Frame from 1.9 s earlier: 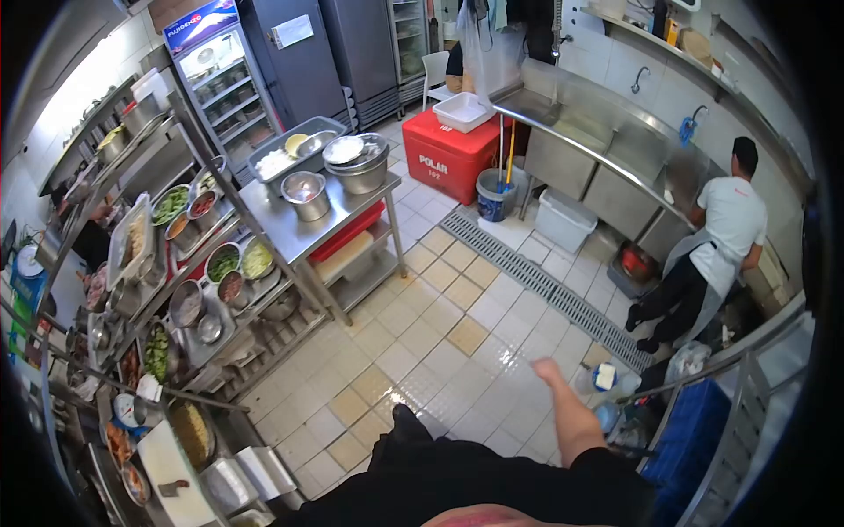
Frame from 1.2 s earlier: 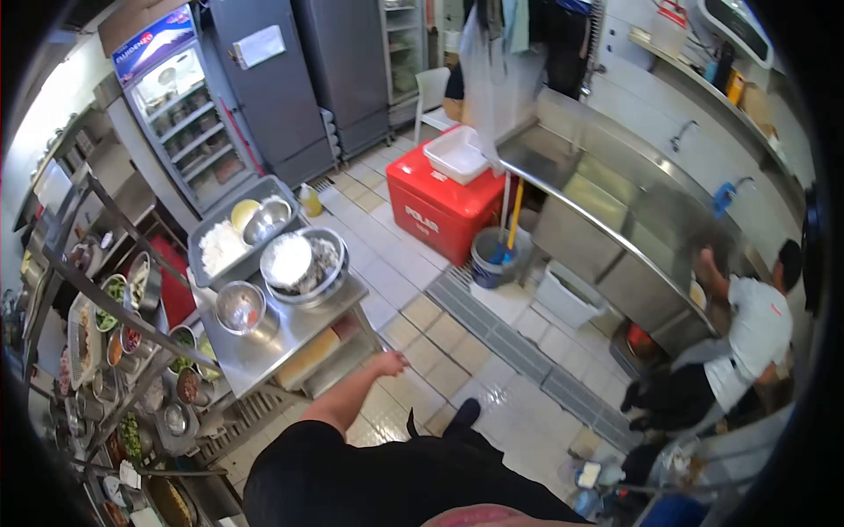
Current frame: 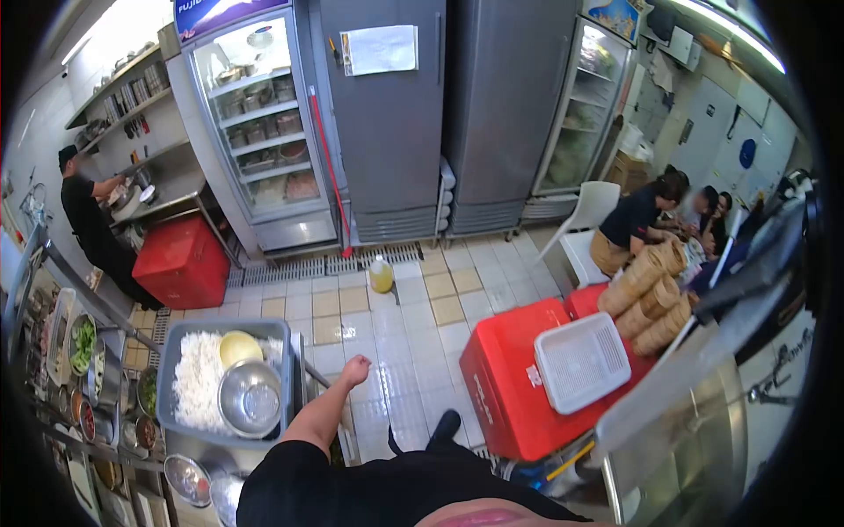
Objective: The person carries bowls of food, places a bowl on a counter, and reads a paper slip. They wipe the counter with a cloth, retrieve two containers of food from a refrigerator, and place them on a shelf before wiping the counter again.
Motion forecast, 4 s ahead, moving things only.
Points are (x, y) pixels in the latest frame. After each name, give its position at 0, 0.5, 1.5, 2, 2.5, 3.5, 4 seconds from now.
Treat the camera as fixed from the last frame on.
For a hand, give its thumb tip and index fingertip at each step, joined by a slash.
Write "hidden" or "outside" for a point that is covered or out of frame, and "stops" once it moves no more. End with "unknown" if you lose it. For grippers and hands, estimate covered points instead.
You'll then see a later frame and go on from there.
grey freezer door with paper sheet: (390, 111) (390, 111) (389, 80) (396, 81) (380, 86) (237, 97) (236, 98)
left hand: (367, 363)/(368, 366) (351, 393)/(348, 396) (387, 313)/(382, 312) (361, 265)/(360, 269) (327, 196)/(331, 200) (264, 183)/(261, 188) (267, 191)/(266, 195)
right hand: (509, 498)/(507, 501) (500, 247)/(505, 249) (430, 51)/(438, 53) (430, 53)/(436, 53) (455, 69)/(451, 75) (398, 47)/(406, 39) (388, 41)/(393, 34)

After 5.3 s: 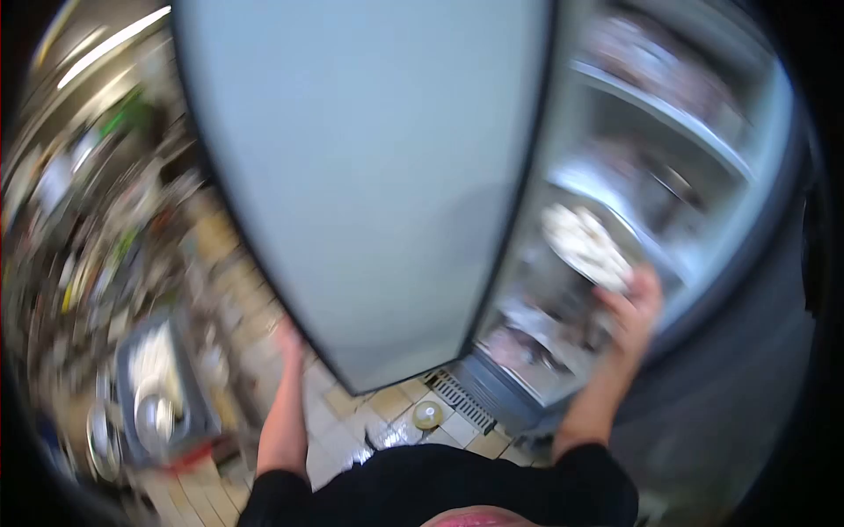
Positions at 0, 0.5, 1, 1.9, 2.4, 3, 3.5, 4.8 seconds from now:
grey freezer door with paper sheet: (369, 184) (371, 232) (403, 156) (403, 156) (403, 156) (403, 156) (403, 156) (496, 409)
frosted steel pot of white food pieces: (584, 253) (417, 472) (235, 463) (257, 356) (242, 296) (244, 297) (247, 327) (302, 486)
left hand: (283, 317)/(296, 322) (290, 361)/(304, 365) (229, 444)/(241, 439) (225, 371)/(224, 369) (223, 308)/(220, 310) (218, 309)/(217, 310) (224, 344)/(220, 343) (279, 496)/(278, 493)
right hand: (603, 293)/(627, 278) (431, 476)/(454, 474) (260, 513)/(256, 482) (662, 220)/(687, 207) (667, 236)/(686, 239) (665, 234)/(684, 236) (667, 239)/(682, 242) (594, 480)/(689, 499)

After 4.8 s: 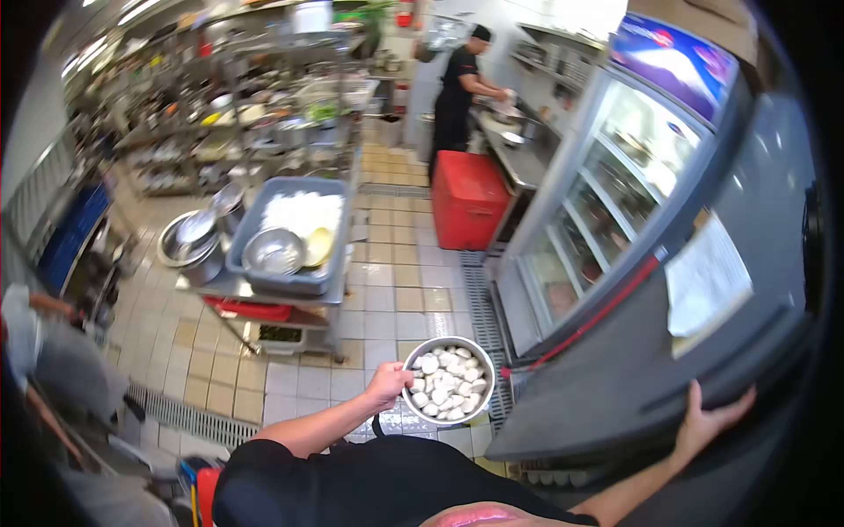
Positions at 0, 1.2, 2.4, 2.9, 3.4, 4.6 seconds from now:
frosted steel pot of white food pieces: (448, 381) (173, 346) (167, 224) (170, 184) (185, 153) (215, 60)
left hand: (409, 381)/(412, 379) (122, 362)/(123, 364) (119, 184)/(119, 183) (138, 164)/(141, 158) (160, 131)/(160, 128) (188, 52)/(186, 51)
right hand: (710, 386)/(753, 388) (159, 308)/(160, 307) (151, 196)/(153, 195) (160, 160)/(161, 159) (175, 131)/(176, 130) (190, 57)/(196, 46)

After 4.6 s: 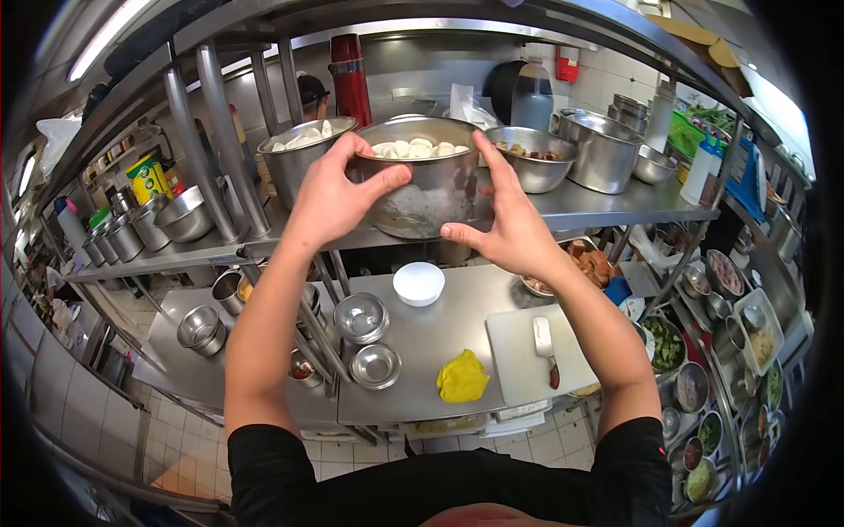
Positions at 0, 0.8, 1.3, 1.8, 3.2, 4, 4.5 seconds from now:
shiny steel pot of white food pieces: (303, 158) (319, 175) (319, 186) stops
yellow cloth: (463, 378) (463, 378) (457, 378) (456, 378) (447, 393) (457, 375) (453, 382)
left hand: (389, 171)/(360, 159) (321, 194)/(297, 162) (342, 312)/(315, 302) (372, 492)/(371, 505) (334, 516)/(337, 526) (376, 514)/(375, 519) outside
right hand: (456, 228)/(488, 142) (444, 204)/(474, 137) (461, 386)/(456, 357) (451, 393)/(449, 370) (430, 417)/(425, 406) (454, 391)/(463, 372) (463, 385)/(460, 372)

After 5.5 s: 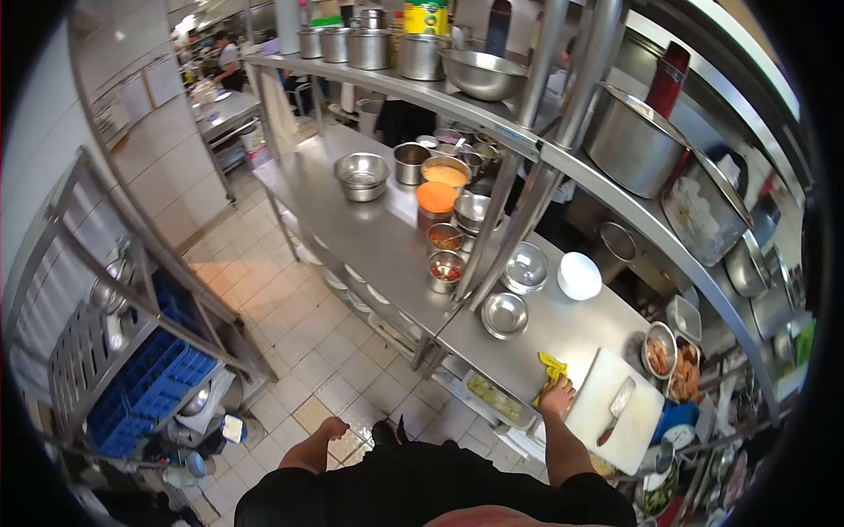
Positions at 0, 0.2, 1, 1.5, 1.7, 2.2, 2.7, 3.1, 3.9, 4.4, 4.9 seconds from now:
yellow cloth: (551, 373) (550, 374) (561, 379) (552, 370) (558, 355) (543, 272) (518, 257) (512, 265) (491, 277) (403, 282) (386, 255)
left hand: (350, 426)/(344, 434) (347, 424)/(346, 423) (386, 425)/(380, 427) (395, 461)/(389, 466) (388, 471)/(385, 475) (366, 467)/(367, 470) (350, 445)/(352, 451) (380, 416)/(379, 428) (326, 426)/(327, 435) (283, 415)/(285, 420) (275, 420)/(276, 426)
right hand: (551, 385)/(563, 377) (545, 387)/(560, 380) (554, 389)/(560, 376) (554, 370)/(557, 361) (558, 342)/(558, 336) (543, 260)/(543, 256) (506, 267)/(517, 249) (507, 282)/(512, 267) (475, 277)/(489, 272) (398, 301)/(410, 288) (370, 268)/(391, 258)

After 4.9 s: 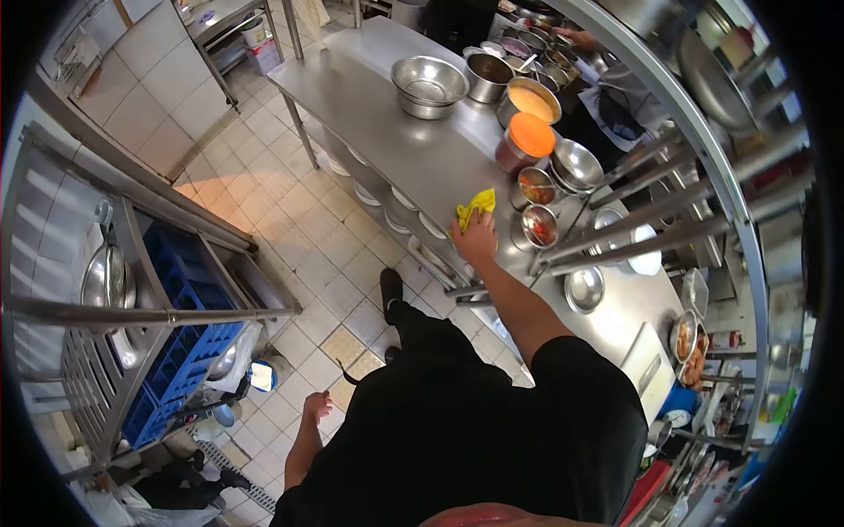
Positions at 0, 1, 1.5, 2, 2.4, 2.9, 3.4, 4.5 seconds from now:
yellow cloth: (476, 207) (345, 87) (322, 72) hidden hidden hidden hidden hidden
left hand: (328, 393)/(328, 397) (258, 266)/(259, 272) (210, 164)/(210, 172) (185, 126)/(185, 137) (183, 142)/(182, 151) (191, 72)/(190, 78) (225, 25)/(225, 27) (218, 1)/(211, 3)
right hand: (456, 223)/(480, 210) (332, 89)/(353, 79) (311, 66)/(326, 51) outside outside outside (309, 56)/(309, 57) outside

